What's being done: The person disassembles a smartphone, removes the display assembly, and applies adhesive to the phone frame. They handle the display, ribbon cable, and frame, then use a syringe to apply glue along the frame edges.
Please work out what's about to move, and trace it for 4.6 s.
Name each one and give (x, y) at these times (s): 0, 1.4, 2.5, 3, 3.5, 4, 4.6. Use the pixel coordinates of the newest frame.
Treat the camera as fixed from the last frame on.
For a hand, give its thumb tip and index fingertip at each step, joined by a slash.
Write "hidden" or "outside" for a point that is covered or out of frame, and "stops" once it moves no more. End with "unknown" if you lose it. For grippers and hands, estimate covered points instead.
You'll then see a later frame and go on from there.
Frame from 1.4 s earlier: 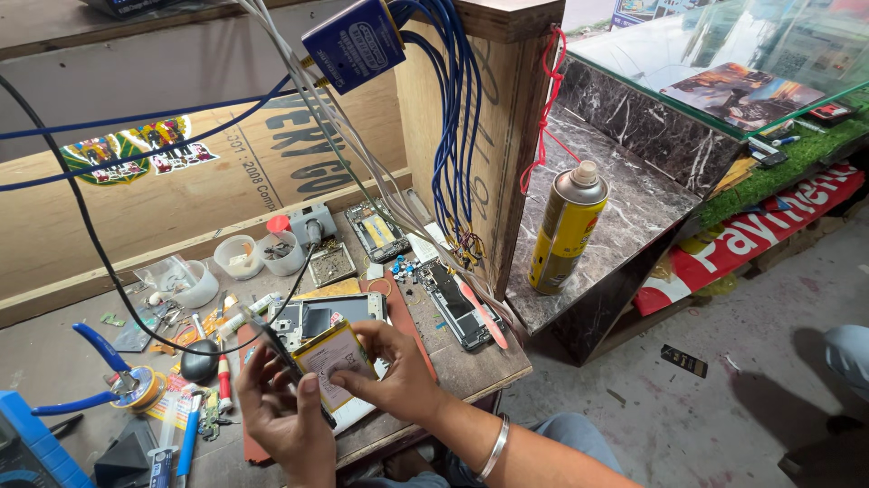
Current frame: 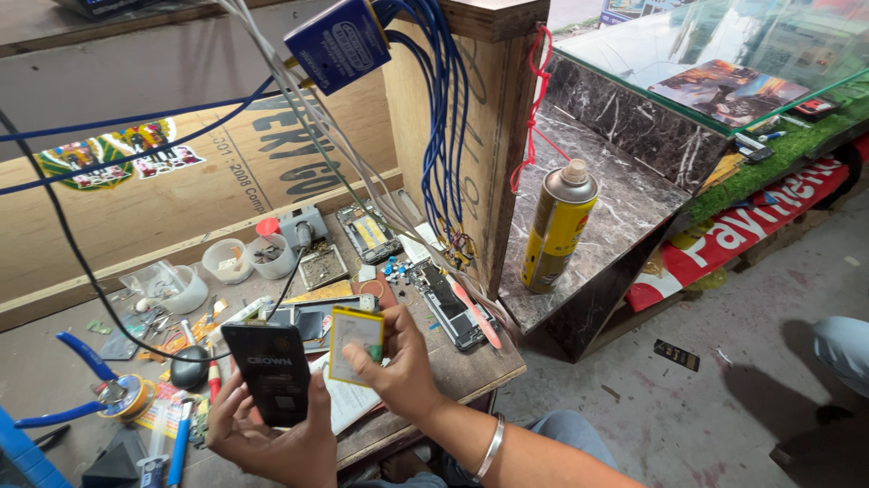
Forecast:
yellow-edged phone battery: (356, 346) (339, 424) (322, 448) (313, 479) stops
phone frame with copper ribbon: hidden (234, 434) (262, 435) (279, 426) (277, 428) (282, 430) (288, 426)
phone display with green film and orange ribbon cable: (269, 373) (228, 445) hidden hidden hidden hidden hidden
left hand: (321, 373)/(238, 393) (223, 474)/(220, 428) (208, 470)/(270, 391) (228, 460)/(269, 396) (262, 455)/(268, 405) (272, 447)/(275, 402) (279, 443)/(281, 397)
right hand: (351, 350)/(373, 326) (361, 396)/(356, 376) (330, 411)/(331, 381) (291, 428)/(286, 411) (283, 451)/(281, 420) (288, 454)/(291, 440) (293, 448)/(308, 415)

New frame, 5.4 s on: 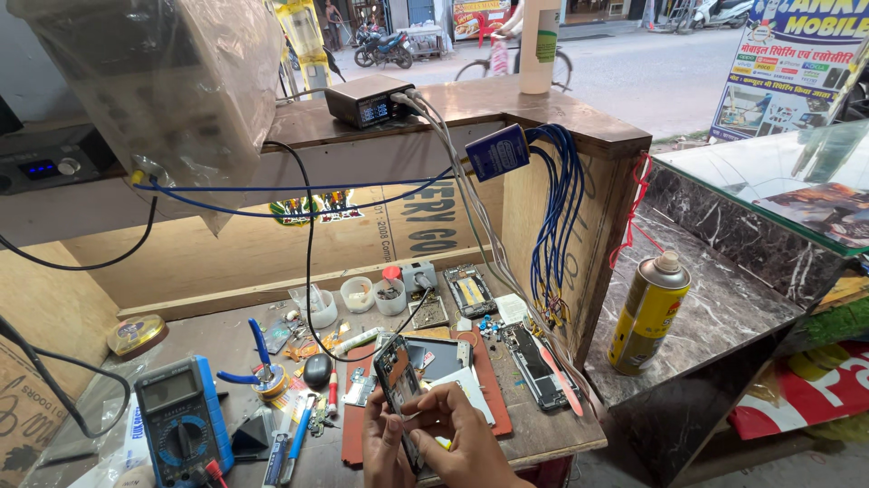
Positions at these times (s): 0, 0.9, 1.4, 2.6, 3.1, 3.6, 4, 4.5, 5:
left hand: (392, 409)/(394, 377) (391, 413)/(392, 386) (390, 415)/(391, 384) (390, 414)/(390, 386) (390, 414)/(392, 384) (386, 414)/(391, 383) (367, 410)/(393, 380) stops
right hand: (415, 432)/(423, 410) (516, 418)/(539, 407) outside unknown

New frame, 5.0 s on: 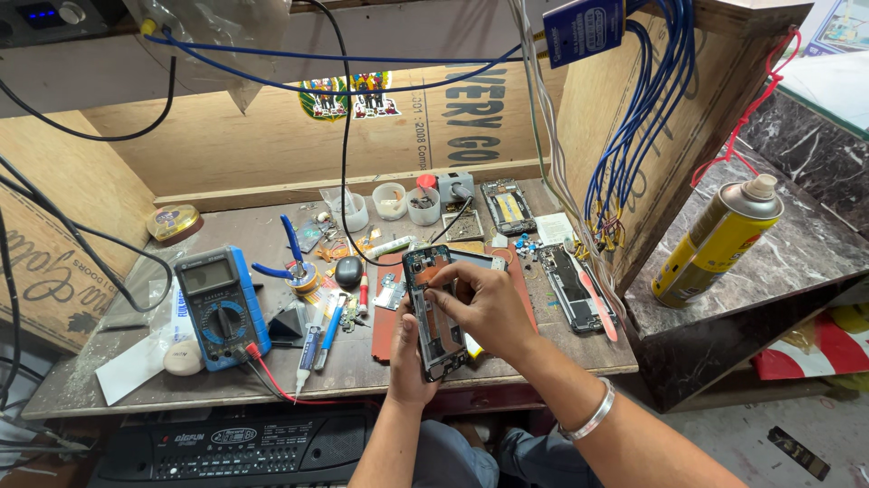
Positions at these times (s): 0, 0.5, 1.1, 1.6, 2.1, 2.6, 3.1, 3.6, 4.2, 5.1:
phone frame with copper ribbon: (436, 312) (438, 315) (440, 313) (439, 311) (425, 302) (444, 302) (446, 301) (440, 301) (442, 301) (472, 273)
left hand: (404, 316)/(429, 289) (413, 317)/(428, 302) (409, 320)/(433, 294) (409, 316)/(431, 295) (403, 315)/(420, 285) (430, 328)/(424, 289) stops
right hand: (430, 294)/(434, 288) (434, 299)/(435, 290) (442, 302)/(442, 280) (443, 304)/(444, 295) (473, 343)/(480, 334) (458, 359)/(482, 283) (449, 356)/(463, 288) (450, 355)/(465, 291) (452, 353)/(472, 290) (479, 330)/(504, 268)

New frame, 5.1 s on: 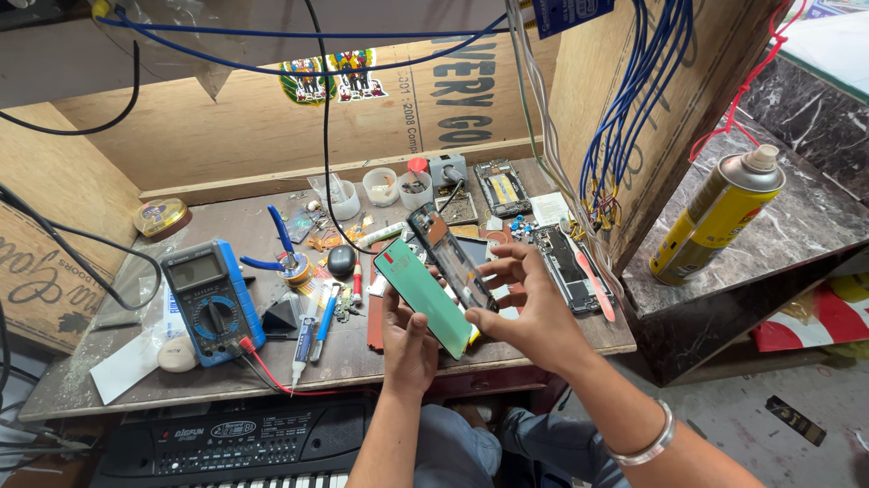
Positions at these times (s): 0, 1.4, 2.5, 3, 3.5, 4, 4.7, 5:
phone frame with copper ribbon: (452, 263) (521, 275) (503, 303) stops
phone display with green film and orange ribbon cable: (422, 298) (386, 303) (461, 340) (488, 355) (489, 355) (496, 356) (435, 335) (446, 322)
left hand: (420, 319)/(409, 271) (354, 320)/(387, 268) (430, 344)/(459, 306) (469, 354)/(467, 308) (484, 354)/(476, 304) (491, 361)/(480, 312) (389, 335)/(439, 298) (418, 355)/(453, 297)
right hand: (472, 319)/(496, 254) (535, 324)/(560, 269) (502, 300)/(511, 276) (487, 299)/(511, 279) (488, 293)/(517, 280) (493, 299)/(523, 283) (544, 379)/(530, 377) (546, 412)/(537, 414)

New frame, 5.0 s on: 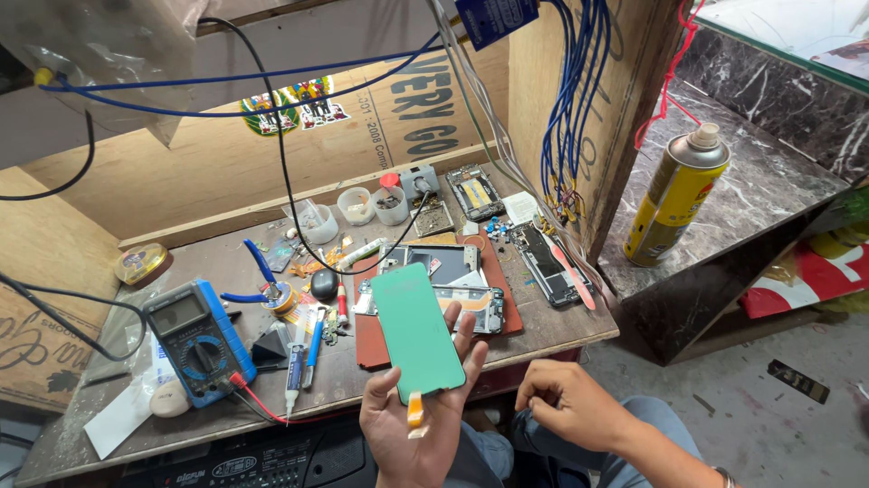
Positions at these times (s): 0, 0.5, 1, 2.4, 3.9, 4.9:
phone display with green film and orange ribbon cable: (418, 332) (404, 326) (392, 314) (392, 293) (388, 298) (384, 299)
left hand: (393, 368)/(423, 306) (420, 372)/(403, 307) (413, 368)/(402, 308) (432, 384)/(405, 282) (387, 335)/(394, 291) (382, 335)/(392, 291)
right hand: (533, 406)/(525, 409) (518, 416)/(514, 419) (519, 422)/(515, 418) (456, 374)/(460, 343) (436, 385)/(451, 370) (432, 385)/(450, 370)

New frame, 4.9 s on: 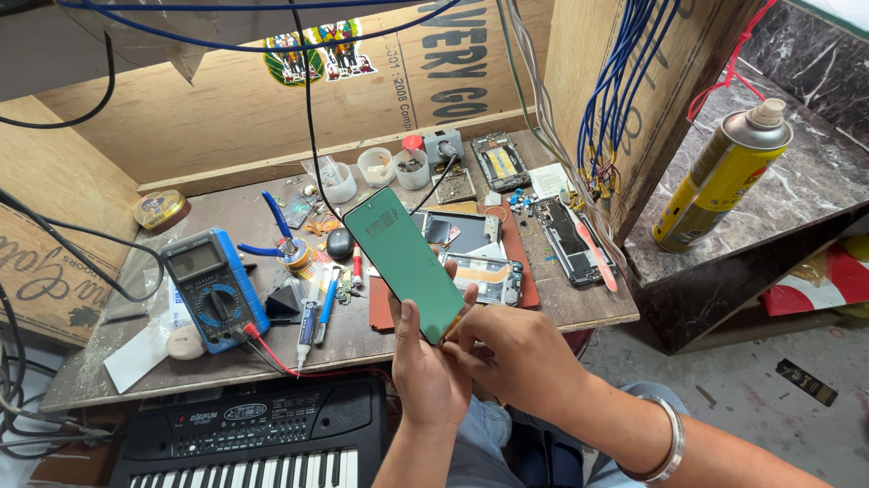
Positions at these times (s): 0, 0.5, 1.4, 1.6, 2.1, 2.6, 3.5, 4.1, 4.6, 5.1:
phone display with green film and orange ribbon cable: (406, 264) (401, 266) (397, 268) (388, 268) (397, 269) (414, 268) (394, 278) (375, 279) (392, 279) (381, 286)
left hand: (402, 300)/(414, 257) (397, 300)/(412, 258) (412, 308)/(403, 255) (440, 352)/(393, 254) (452, 362)/(408, 260) (457, 360)/(413, 268) (445, 364)/(395, 274) (427, 362)/(386, 271) (412, 310)/(395, 269) (408, 316)/(383, 297)
right hand: (449, 355)/(469, 341) (447, 357)/(464, 345) (453, 351)/(468, 337) (487, 312)/(504, 300) (490, 335)/(486, 307) (479, 353)/(471, 319) (478, 372)/(479, 347) (567, 292)/(571, 279) (528, 326)/(519, 323) (515, 350)/(508, 339)

